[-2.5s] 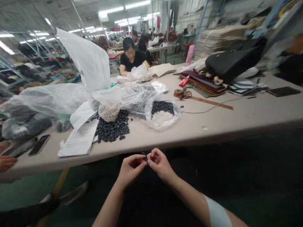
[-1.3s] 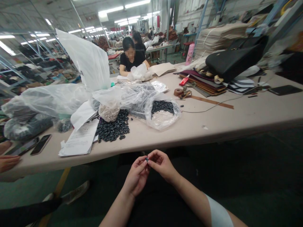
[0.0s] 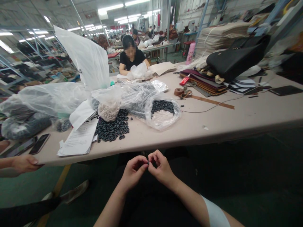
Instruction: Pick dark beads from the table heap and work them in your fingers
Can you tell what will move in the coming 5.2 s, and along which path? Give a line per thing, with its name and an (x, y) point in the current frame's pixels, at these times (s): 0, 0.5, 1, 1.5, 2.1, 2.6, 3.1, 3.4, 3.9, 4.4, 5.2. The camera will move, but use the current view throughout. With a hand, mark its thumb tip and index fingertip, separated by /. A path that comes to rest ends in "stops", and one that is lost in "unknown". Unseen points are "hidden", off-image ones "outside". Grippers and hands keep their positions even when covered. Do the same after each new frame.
small dark bead: (149, 163) (160, 127) hidden hidden hidden hidden hidden hidden hidden hidden hidden
small dark bead: hidden hidden (116, 138) (111, 140) (145, 156) (145, 156) (146, 161) (144, 164) (144, 165) (144, 161) (145, 162)
left hand: (148, 165)/(148, 163) (121, 144)/(121, 141) (118, 139)/(118, 136) (115, 140)/(113, 139) (145, 155)/(145, 155) (143, 156)/(144, 154) (146, 159)/(145, 161) (145, 164)/(143, 166) (145, 167)/(144, 167) (146, 165)/(142, 164) (144, 165)/(146, 163)
right hand: (148, 164)/(156, 162) (162, 129)/(159, 130) (153, 119)/(150, 121) (158, 121)/(156, 119) (147, 156)/(146, 155) (150, 158)/(145, 156) (149, 161)/(148, 164) (148, 165)/(146, 169) (148, 165)/(147, 171) (148, 163)/(145, 164) (148, 165)/(147, 164)

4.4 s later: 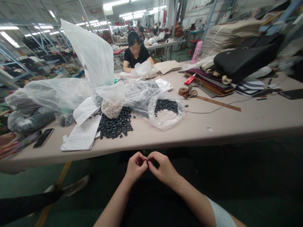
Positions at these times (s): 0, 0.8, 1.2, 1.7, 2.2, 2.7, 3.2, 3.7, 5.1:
small dark bead: (147, 160) (148, 161) (148, 162) (151, 161) (149, 158) (148, 158) (147, 167) (148, 159) (148, 162)
left hand: (148, 163)/(145, 163) (146, 164)/(148, 162) (147, 165)/(148, 162) (150, 163)/(149, 164) (148, 161)/(150, 160) (145, 162)/(148, 160) (143, 170)/(145, 169) (146, 161)/(149, 156) (147, 164)/(146, 165)
right hand: (150, 162)/(148, 163) (151, 164)/(150, 163) (149, 162)/(157, 159) (153, 158)/(159, 160) (152, 161)/(156, 161) (149, 160)/(149, 159) (149, 171)/(150, 167) (151, 163)/(157, 167) (151, 165)/(157, 165)

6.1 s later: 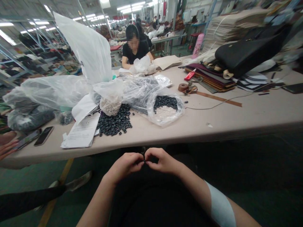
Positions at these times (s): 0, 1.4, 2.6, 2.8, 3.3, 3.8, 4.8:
small dark bead: (144, 162) (145, 158) (153, 146) (161, 127) hidden hidden hidden
small dark bead: hidden hidden hidden hidden (122, 136) (123, 133) (143, 146)
left hand: (142, 164)/(143, 164) (144, 156)/(143, 159) (137, 147)/(136, 148) (126, 139)/(125, 140) (124, 137)/(123, 134) (124, 136)/(121, 132) (141, 145)/(141, 142)
right hand: (149, 163)/(146, 162) (145, 161)/(148, 156) (155, 147)/(153, 148) (162, 129)/(160, 129) (157, 113)/(155, 112) (163, 127)/(162, 124) (157, 152)/(156, 147)

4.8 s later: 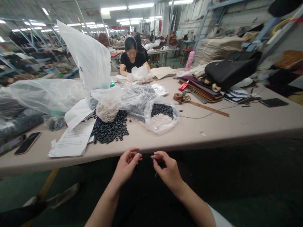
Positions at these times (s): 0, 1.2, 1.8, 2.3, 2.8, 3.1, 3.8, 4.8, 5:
small dark bead: (140, 154) (145, 171) (145, 173) (144, 175) (144, 172) (145, 172) (145, 175) (144, 167) (145, 168)
left hand: (138, 154)/(138, 150) (146, 173)/(144, 174) (145, 173)/(142, 175) (145, 178)/(142, 178) (146, 174)/(141, 175) (144, 174)/(142, 175) (141, 178)/(142, 178) (141, 170)/(141, 163) (142, 172)/(144, 167)
right hand: (154, 161)/(153, 155) (149, 171)/(148, 173) (149, 174)/(148, 178) (148, 176)/(146, 180) (147, 174)/(143, 168) (147, 174)/(144, 172) (147, 178)/(146, 169) (146, 171)/(155, 165) (146, 172)/(155, 165)

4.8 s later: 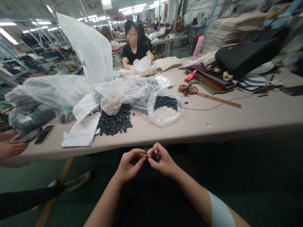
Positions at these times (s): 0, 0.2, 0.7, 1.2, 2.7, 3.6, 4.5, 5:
left hand: (143, 159)/(144, 153) (145, 161)/(146, 156) (147, 157)/(151, 153) (145, 154)/(149, 148) (147, 154)/(148, 153) (149, 156)/(148, 157) (150, 158)/(148, 157) (147, 155)/(146, 153)
right hand: (149, 160)/(157, 155) (148, 160)/(157, 155) (152, 156)/(159, 158) (153, 154)/(160, 153) (149, 156)/(151, 153) (150, 159)/(153, 154) (151, 161)/(159, 157) (149, 158)/(149, 156)

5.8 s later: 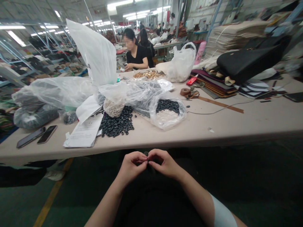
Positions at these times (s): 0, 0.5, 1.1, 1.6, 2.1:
small dark bead: (148, 160) (146, 156) (144, 142) (146, 138) (146, 137)
left hand: (147, 162)/(147, 163) (144, 158)/(143, 159) (143, 144)/(143, 144) (145, 139)/(144, 141) (145, 139)/(145, 139)
right hand: (150, 163)/(148, 160) (147, 160)/(147, 157) (145, 142)/(150, 141) (147, 138)/(151, 137) (146, 139)/(153, 137)

